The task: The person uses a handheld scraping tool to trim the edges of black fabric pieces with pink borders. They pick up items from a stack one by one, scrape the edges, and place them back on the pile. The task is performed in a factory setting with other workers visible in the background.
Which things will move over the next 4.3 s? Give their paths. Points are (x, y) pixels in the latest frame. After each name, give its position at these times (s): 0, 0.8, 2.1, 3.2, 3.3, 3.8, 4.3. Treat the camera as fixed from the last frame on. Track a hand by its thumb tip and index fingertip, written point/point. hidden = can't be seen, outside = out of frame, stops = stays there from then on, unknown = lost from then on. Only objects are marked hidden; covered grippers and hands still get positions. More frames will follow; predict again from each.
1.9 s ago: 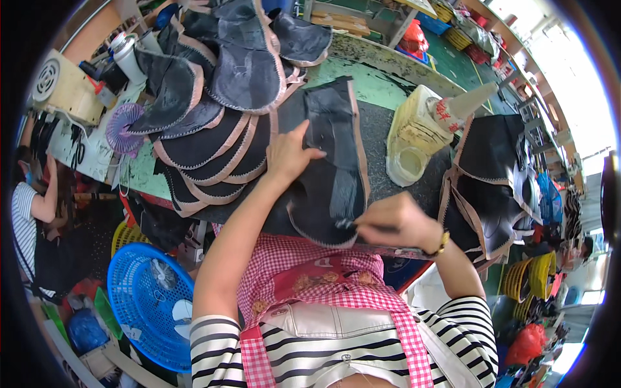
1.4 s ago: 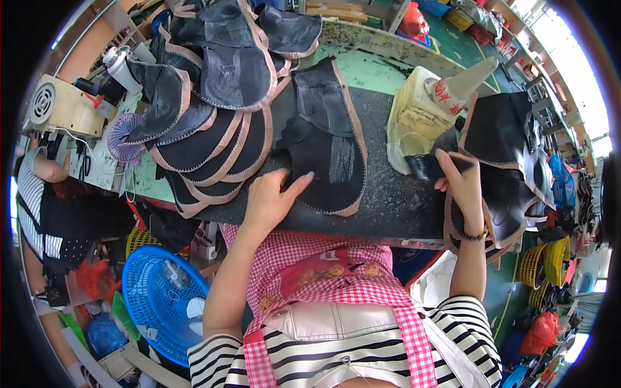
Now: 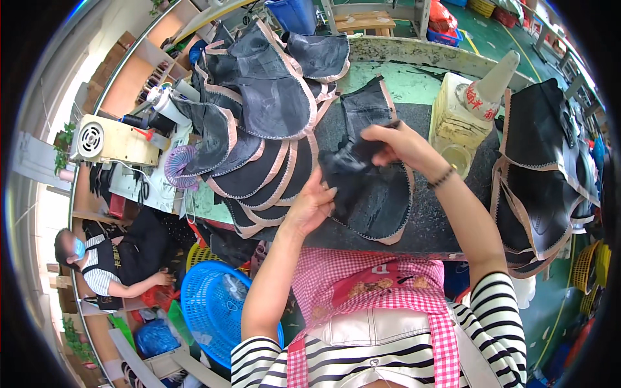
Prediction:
black glue brush: (367, 148) (373, 206) (453, 173) (451, 164) stops
black fabric piece with pink border: (369, 167) (368, 163) (351, 110) (234, 76) stops
left hand: (338, 191)/(331, 158) (336, 202)/(335, 192) (320, 110)/(339, 87) (455, 94)/(462, 52) (511, 133)/(526, 91) (540, 108)/(515, 80) (552, 170)/(533, 105)
right hand: (364, 130)/(364, 137) (369, 211)/(371, 206) (456, 154)/(462, 149) (489, 210)/(515, 182) (537, 219)/(556, 204) (560, 225)/(550, 223) (561, 217)/(556, 211)

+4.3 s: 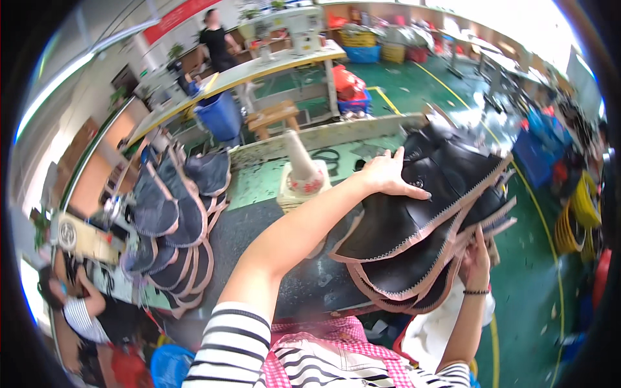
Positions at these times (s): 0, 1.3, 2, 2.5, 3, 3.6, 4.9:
yellowish glue dispenser with cone top: (304, 186) (304, 186) (304, 186) (311, 197) (382, 168) (384, 183) (384, 183)
stack of black fabric pieces with pink borders: (427, 213) (401, 114) (198, 254) (234, 259) (234, 253) (230, 245) (265, 203)
black fabric piece with pink border: hidden hidden hidden (218, 283) (212, 284) (204, 273) (244, 226)
left hand: (423, 198)/(392, 146) (285, 70)/(236, 8) (147, 258)/(163, 236) (175, 285)/(191, 278) (195, 314)/(180, 287) (207, 312)/(190, 284) (263, 255)/(234, 236)
right hand: (478, 228)/(471, 226) (544, 40)/(533, 22) (290, 239)/(239, 248) (339, 214)/(335, 157) (392, 188)/(397, 135) (265, 243)/(278, 221) (281, 217)/(277, 191)

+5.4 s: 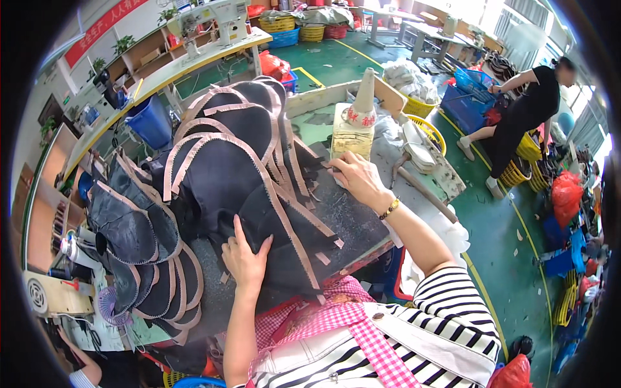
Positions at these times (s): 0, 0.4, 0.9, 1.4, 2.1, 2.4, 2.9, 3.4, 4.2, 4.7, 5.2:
black glue brush: (335, 169) (337, 189) (347, 162) (362, 166) (380, 179) (386, 184) (302, 169) (287, 154) (362, 167) stops
stack of black fabric pieces with pink borders: (243, 179) (245, 171) (245, 171) (245, 171) (245, 171) (245, 171) (245, 171) (245, 164) (241, 177) (240, 186) (235, 193)
black fabric piece with pink border: (243, 209) (253, 208) (253, 208) (253, 208) (253, 208) (250, 226) (252, 232) (264, 212) (233, 222) (212, 208) (213, 235)
black fabric piece with pink border: hidden hidden hidden hidden hidden hidden hidden hidden hidden (249, 265) (204, 192)
left hand: (267, 240)/(233, 216) (287, 215)/(264, 192) (270, 228)/(270, 221) (263, 252)/(245, 242) (262, 248)/(242, 239) (225, 233)/(208, 230) (223, 223)/(219, 219) (245, 190)/(202, 205) (201, 208)/(192, 208) (198, 185)/(180, 177) (275, 230)/(225, 212)
right hand: (332, 179)/(331, 166) (336, 198)/(337, 187) (339, 167)/(341, 155) (352, 168)/(358, 159) (391, 168)/(386, 164) (401, 165)/(390, 168) (316, 148)/(307, 152) (297, 137)/(290, 141) (275, 131)/(283, 129) (288, 192)/(284, 192) (247, 159)/(252, 155)

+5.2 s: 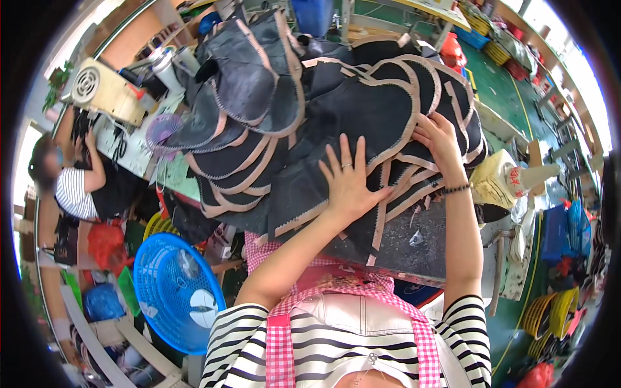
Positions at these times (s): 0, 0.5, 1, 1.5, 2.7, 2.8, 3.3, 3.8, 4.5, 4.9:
black glue brush: (490, 211) (490, 211) (490, 211) (487, 211) (442, 208) (393, 167) (439, 155) (402, 137) (390, 235) (383, 237)
stack of black fabric pieces with pink borders: (378, 131) (387, 127) (379, 132) (390, 121) stops
black fabric piece with pink border: (335, 150) (351, 162) (347, 173) (343, 180) (345, 186) (333, 182) (346, 187) (340, 182) stops
left hand: (384, 191)/(358, 139) (362, 211)/(377, 174) (365, 215)/(380, 179) (372, 213)/(371, 173) (369, 188)/(354, 155) (370, 187)/(353, 154) (371, 188)/(354, 156) (377, 222)/(392, 197) (355, 216)/(366, 178) (345, 212)/(357, 173)
right hand: (416, 115)/(418, 115) (443, 174)/(466, 160) (434, 181)/(447, 161) (492, 217)/(504, 212) (447, 204)/(450, 197) (394, 167)/(395, 159) (428, 155)/(428, 146) (394, 146)/(394, 137) (394, 229)/(395, 220) (377, 239)/(379, 227)

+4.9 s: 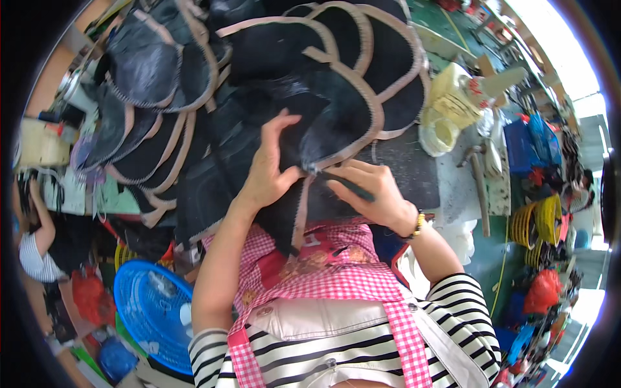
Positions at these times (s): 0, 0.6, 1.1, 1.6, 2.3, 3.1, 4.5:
black glue brush: (344, 182) (454, 162) (283, 201) (408, 153) (206, 157) hidden (476, 142)
black fabric piece with pink border: (277, 141) (279, 129) (273, 136) (268, 144) (260, 145) (227, 148) (130, 31)
left hand: (292, 168)/(292, 119) (262, 202)/(263, 183) (257, 205)/(255, 192) (209, 215)/(194, 212) (206, 207)/(201, 204) (211, 164)/(208, 166) (147, 87)/(126, 79)
right hand: (337, 186)/(336, 172) (461, 150)/(450, 155) (291, 195)/(290, 183) (426, 137)/(421, 139) (213, 160)/(216, 152) (253, 184)/(263, 169) (480, 135)/(475, 136)

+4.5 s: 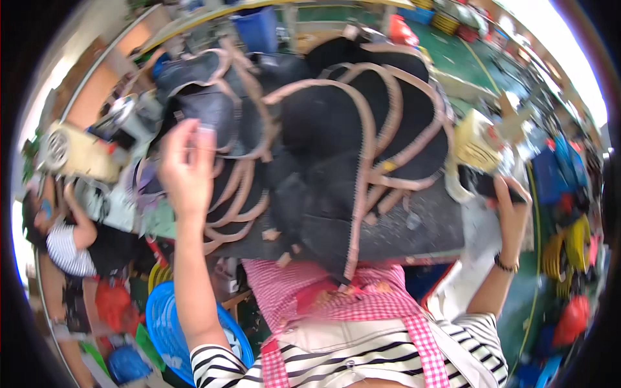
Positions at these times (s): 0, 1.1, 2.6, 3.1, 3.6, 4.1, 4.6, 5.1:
black glue brush: (488, 185) (434, 193) (482, 179) (408, 169) (408, 200) (396, 176) (486, 180) (470, 200)
black fabric piece with pink border: (320, 175) (338, 217) (337, 218) (332, 206) (328, 211) (324, 210) (320, 184) (305, 189)
left hand: (209, 136)/(187, 124) (337, 191)/(308, 172) (347, 261)/(343, 220) (346, 244)/(348, 222) (346, 240)/(340, 220) (346, 266)/(335, 232) (283, 209)/(275, 191) (324, 221)/(326, 198)
right hand: (494, 177)/(490, 178) (443, 183)/(438, 189) (480, 175)/(482, 174) (398, 172)/(394, 170) (402, 206)/(403, 205) (387, 185)/(389, 177) (486, 178)/(486, 176) (478, 182)/(470, 191)

